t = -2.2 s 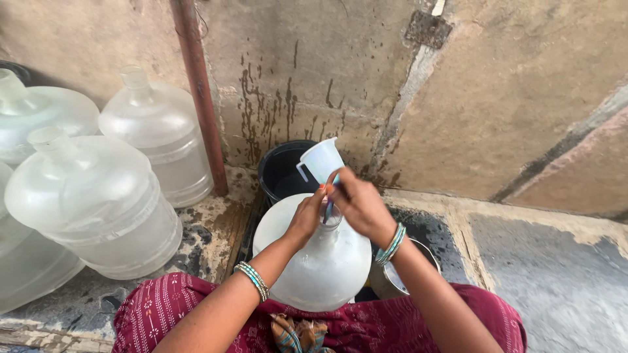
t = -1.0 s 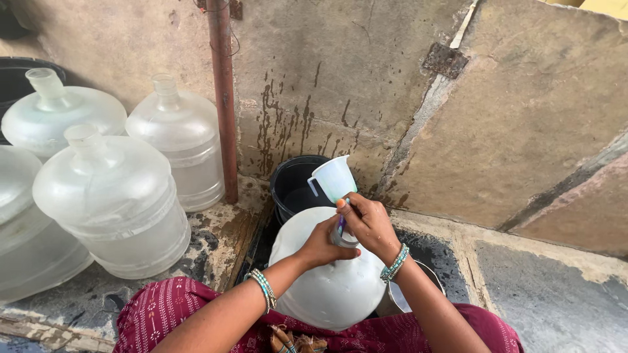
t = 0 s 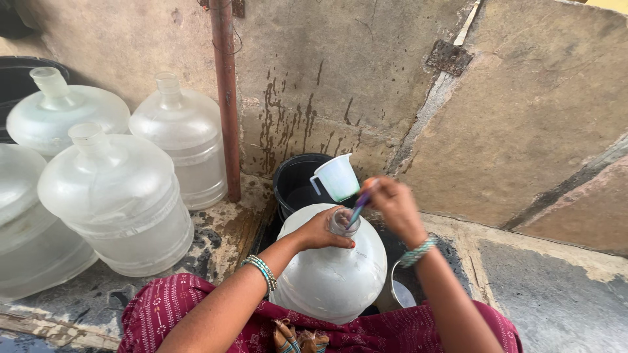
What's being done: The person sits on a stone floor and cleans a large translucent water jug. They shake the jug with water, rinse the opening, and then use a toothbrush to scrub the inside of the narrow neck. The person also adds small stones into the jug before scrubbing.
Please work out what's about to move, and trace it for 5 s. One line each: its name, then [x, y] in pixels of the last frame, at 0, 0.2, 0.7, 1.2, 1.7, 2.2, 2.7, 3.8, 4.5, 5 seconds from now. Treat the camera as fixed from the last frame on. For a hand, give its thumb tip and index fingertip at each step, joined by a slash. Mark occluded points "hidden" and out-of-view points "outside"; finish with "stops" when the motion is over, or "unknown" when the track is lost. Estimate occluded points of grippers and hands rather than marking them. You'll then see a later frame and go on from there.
purple and teal toothbrush: [359, 207] [376, 200] [377, 201] [355, 215] [347, 226] [357, 225] [379, 211] [390, 207] [379, 211] [350, 223]
right hand: [372, 183]/[365, 191] [393, 176]/[383, 185] [397, 176]/[385, 185] [367, 190]/[360, 197] [352, 203]/[352, 214] [363, 202]/[361, 209] [398, 188]/[387, 194] [412, 179]/[400, 189] [397, 185]/[387, 195] [349, 208]/[352, 213]

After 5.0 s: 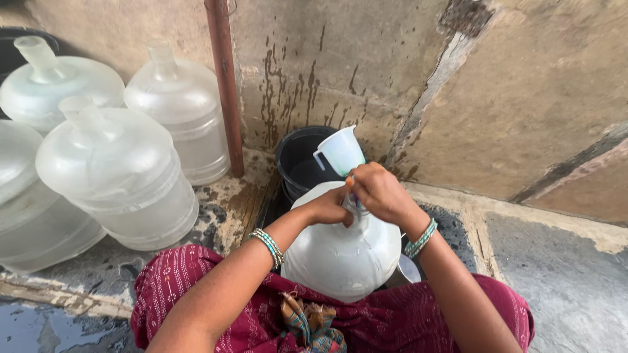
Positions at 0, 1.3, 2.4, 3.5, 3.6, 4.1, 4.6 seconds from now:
purple and teal toothbrush: [354, 197] [355, 201] [385, 183] [369, 190] [383, 183] [369, 192] [369, 192]
left hand: [348, 223]/[359, 199] [364, 223]/[364, 193] [359, 221]/[369, 196] stops
right hand: [353, 181]/[356, 186] [356, 179]/[358, 190] [405, 150]/[395, 165] [374, 160]/[369, 175] [400, 150]/[390, 165] [373, 164]/[369, 180] [375, 164]/[372, 179]

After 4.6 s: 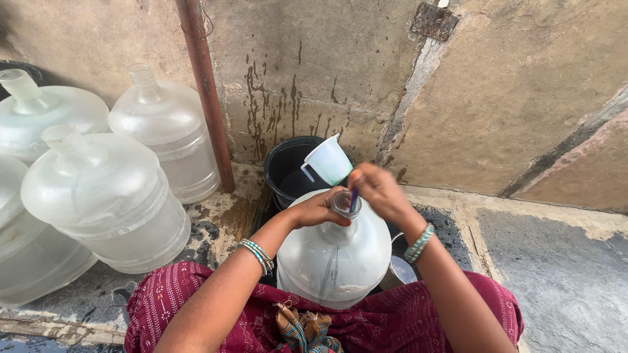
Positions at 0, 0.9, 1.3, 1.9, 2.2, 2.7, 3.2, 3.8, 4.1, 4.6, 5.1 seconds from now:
purple and teal toothbrush: [353, 199] [339, 207] [348, 193] [349, 198] [349, 194] [348, 201] [353, 197] [355, 201] [381, 187] [368, 192] [355, 207]
right hand: [356, 171]/[356, 186] [336, 194]/[339, 197] [350, 165]/[347, 182] [348, 165]/[347, 185] [351, 163]/[350, 184] [335, 175]/[345, 193] [352, 163]/[352, 182] [351, 175]/[354, 191] [398, 152]/[390, 169] [374, 162]/[371, 178] [348, 180]/[352, 194]

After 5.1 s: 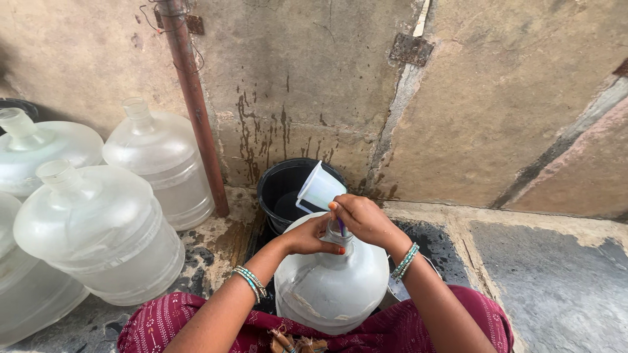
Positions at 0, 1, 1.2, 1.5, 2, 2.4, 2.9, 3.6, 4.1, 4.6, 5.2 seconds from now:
large translucent water jug: [332, 275] [330, 273] [330, 272] [324, 270] [324, 270] [324, 267] [325, 264] [326, 264] [326, 264] [326, 264] [322, 260]
purple and teal toothbrush: [341, 227] [339, 225] [337, 227] [334, 229] [329, 225] [329, 223] [336, 217] [336, 220] [342, 213] [337, 209] [331, 205]
left hand: [343, 254]/[347, 219] [355, 256]/[339, 215] [354, 248]/[339, 216] [344, 250]/[339, 209] [338, 253]/[339, 212] [338, 249]/[339, 205] [340, 241]/[337, 209] [340, 240]/[338, 213] [341, 241]/[339, 214] [341, 242]/[334, 212] [346, 238]/[329, 210]
right hand: [333, 201]/[339, 214] [337, 214]/[338, 217] [335, 215]/[337, 217] [332, 213]/[332, 216] [326, 213]/[326, 216] [329, 207]/[329, 216] [334, 197]/[338, 207] [332, 195]/[336, 206] [344, 187]/[344, 202] [321, 215]/[323, 215] [340, 180]/[334, 195]

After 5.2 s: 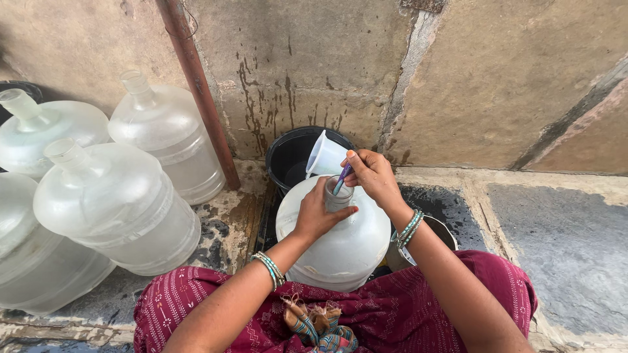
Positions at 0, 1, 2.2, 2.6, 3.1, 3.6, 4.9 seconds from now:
large translucent water jug: [334, 234] [340, 244] stops
purple and teal toothbrush: [341, 178] [341, 199] [343, 194] [363, 184] [368, 185] [362, 188] [370, 182]
left hand: [358, 212]/[339, 184] [353, 231]/[351, 201] [356, 231]/[352, 188] [353, 229]/[352, 193] [354, 230]/[352, 196] stops
right hand: [350, 152]/[344, 168] [334, 175]/[339, 190] [342, 183]/[343, 188] [368, 167]/[364, 176] [373, 169]/[371, 173] [368, 172]/[365, 174] [383, 160]/[377, 167]

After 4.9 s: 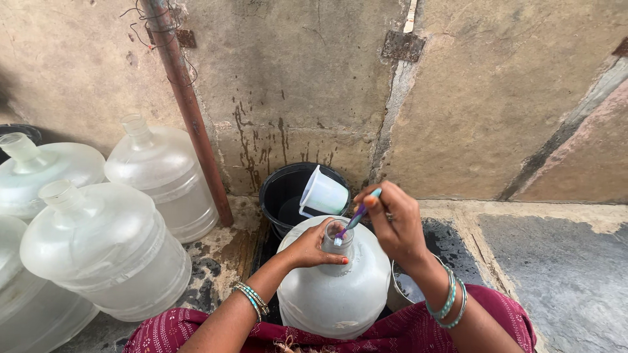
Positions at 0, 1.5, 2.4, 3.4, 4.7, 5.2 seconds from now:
purple and teal toothbrush: [357, 217] [340, 230] [365, 218] [355, 217] [364, 212] [369, 206]
right hand: [368, 196]/[364, 202] [336, 211]/[339, 222] [379, 194]/[369, 204] [363, 188]/[355, 200] [373, 188]/[365, 201] [380, 181]/[371, 196]

